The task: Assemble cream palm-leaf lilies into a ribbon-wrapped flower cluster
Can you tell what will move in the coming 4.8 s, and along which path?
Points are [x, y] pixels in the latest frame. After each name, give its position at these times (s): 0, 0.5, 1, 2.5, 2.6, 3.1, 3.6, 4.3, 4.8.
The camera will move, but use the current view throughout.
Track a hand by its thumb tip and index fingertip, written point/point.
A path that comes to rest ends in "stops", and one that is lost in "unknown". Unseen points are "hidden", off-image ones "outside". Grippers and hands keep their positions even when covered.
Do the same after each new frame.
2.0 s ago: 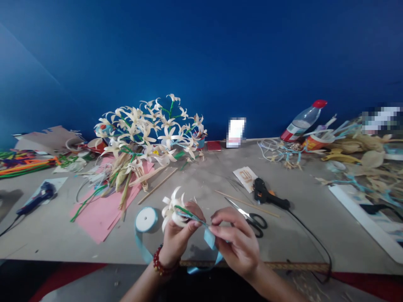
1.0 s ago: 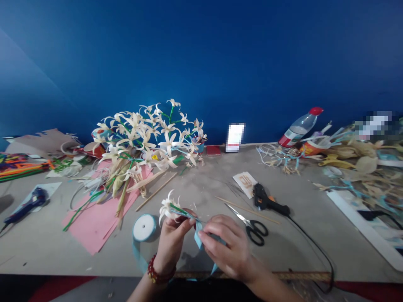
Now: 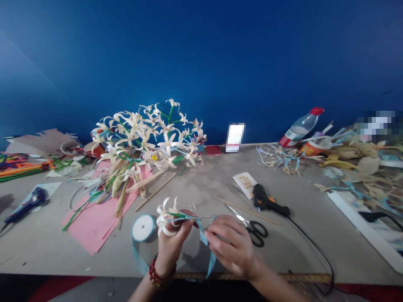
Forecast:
cream lily cluster on wire stem: [173, 217] [170, 221] [173, 219] [166, 219] [164, 217] [172, 214] [184, 217] stops
single cream lily with green stem: hidden hidden hidden hidden hidden [208, 195] [217, 208] [209, 203] [202, 213]
light blue satin ribbon: [205, 239] [207, 240] [208, 239] [205, 230] [203, 228] [213, 236] [225, 254] stops
left hand: [192, 217]/[194, 219] [191, 219]/[194, 219] [193, 219]/[195, 220] [186, 221]/[187, 221] [184, 219]/[185, 219] [193, 222]/[194, 220] [207, 230]/[207, 226] stops

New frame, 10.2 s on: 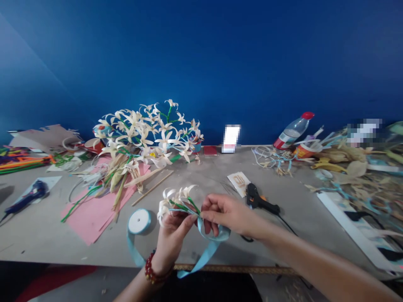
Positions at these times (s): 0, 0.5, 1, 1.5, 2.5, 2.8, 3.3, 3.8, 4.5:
light blue satin ribbon: [218, 237] [220, 240] [221, 243] [220, 240] [221, 244] stops
left hand: [195, 215]/[195, 213] [195, 215]/[193, 209] [195, 217]/[192, 209] [194, 215]/[191, 208] [196, 218]/[197, 221] [197, 217]/[196, 222] [198, 217]/[193, 221] [197, 218]/[195, 218] [198, 217]/[195, 215]
right hand: [200, 214]/[206, 217] [200, 215]/[205, 220] [199, 217]/[205, 222] [197, 215]/[204, 220] [199, 219]/[205, 225] [200, 219]/[204, 224] [199, 219]/[205, 225] [202, 218]/[203, 227] [202, 218]/[206, 225]

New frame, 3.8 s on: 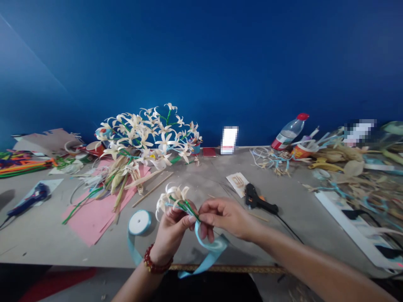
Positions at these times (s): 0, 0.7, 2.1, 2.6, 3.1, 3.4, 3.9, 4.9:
cream lily cluster on wire stem: [176, 200] [177, 200] [179, 197] [183, 196] [182, 195] [184, 195] [181, 198] [180, 198]
light blue satin ribbon: [218, 245] [219, 243] [222, 236] [227, 237] [226, 234] [227, 234] [221, 242] [221, 244]
black hot glue gun: [256, 200] [256, 200] [257, 200] [260, 192] [287, 185] [261, 223] [236, 233] [235, 236]
left hand: [195, 216]/[193, 217] [196, 215]/[194, 214] [196, 211]/[196, 208] [202, 211]/[201, 210] [200, 208]/[199, 207] [203, 209]/[201, 208] stops
right hand: [199, 215]/[201, 225] [200, 216]/[204, 223] [265, 208]/[257, 198] [266, 197]/[260, 194] [286, 186]/[277, 192] [257, 231]/[251, 219] [234, 242]/[232, 239] [235, 244]/[243, 246]

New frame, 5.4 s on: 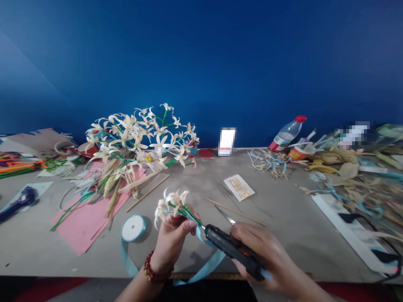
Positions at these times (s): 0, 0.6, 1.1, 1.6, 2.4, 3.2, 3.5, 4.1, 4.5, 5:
cream lily cluster on wire stem: [175, 206] [175, 207] [175, 207] [171, 207] [172, 205] [178, 205] [175, 207] [175, 211] [175, 215] [179, 220]
light blue satin ribbon: [217, 256] [217, 257] [218, 258] [220, 250] [218, 247] [223, 247] [209, 252] [216, 272] [215, 258] [216, 246]
black hot glue gun: [234, 249] [231, 249] [233, 251] [245, 245] [253, 199] [259, 211] stops
left hand: [196, 220]/[195, 220] [195, 221]/[196, 223] [196, 222]/[197, 222] [193, 222]/[193, 223] [192, 221]/[190, 218] [198, 222]/[194, 220] [196, 224]/[191, 221] [196, 228]/[193, 224] [198, 235]/[197, 233] [203, 240]/[203, 242]
right hand: [237, 255]/[245, 259] [236, 255]/[242, 257] [237, 256]/[244, 259] [244, 252]/[246, 250] [261, 206]/[260, 202] [231, 255]/[232, 232] [210, 246]/[210, 253] [206, 243]/[202, 247] [215, 246]/[212, 252] [211, 235]/[216, 239]

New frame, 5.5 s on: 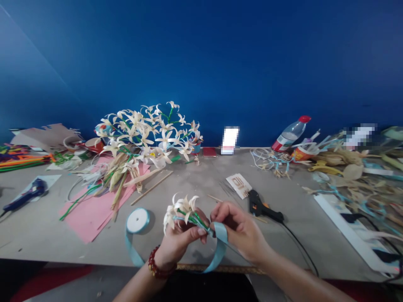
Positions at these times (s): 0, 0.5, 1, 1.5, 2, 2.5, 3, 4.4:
cream lily cluster on wire stem: [183, 211] [181, 214] [185, 208] [184, 204] [188, 204] stops
left hand: [205, 227]/[207, 229] [202, 226]/[204, 227] [202, 223]/[201, 223] [201, 221]/[200, 220] [200, 224]/[204, 227] [201, 219]/[204, 218] [201, 223]/[206, 224] [205, 221]/[206, 223]
right hand: [213, 225]/[220, 226] [209, 223]/[218, 221] [207, 220]/[216, 222] [207, 219]/[214, 220] [202, 222]/[201, 225] [203, 220]/[202, 217] [203, 222]/[202, 219] [207, 223]/[215, 224]

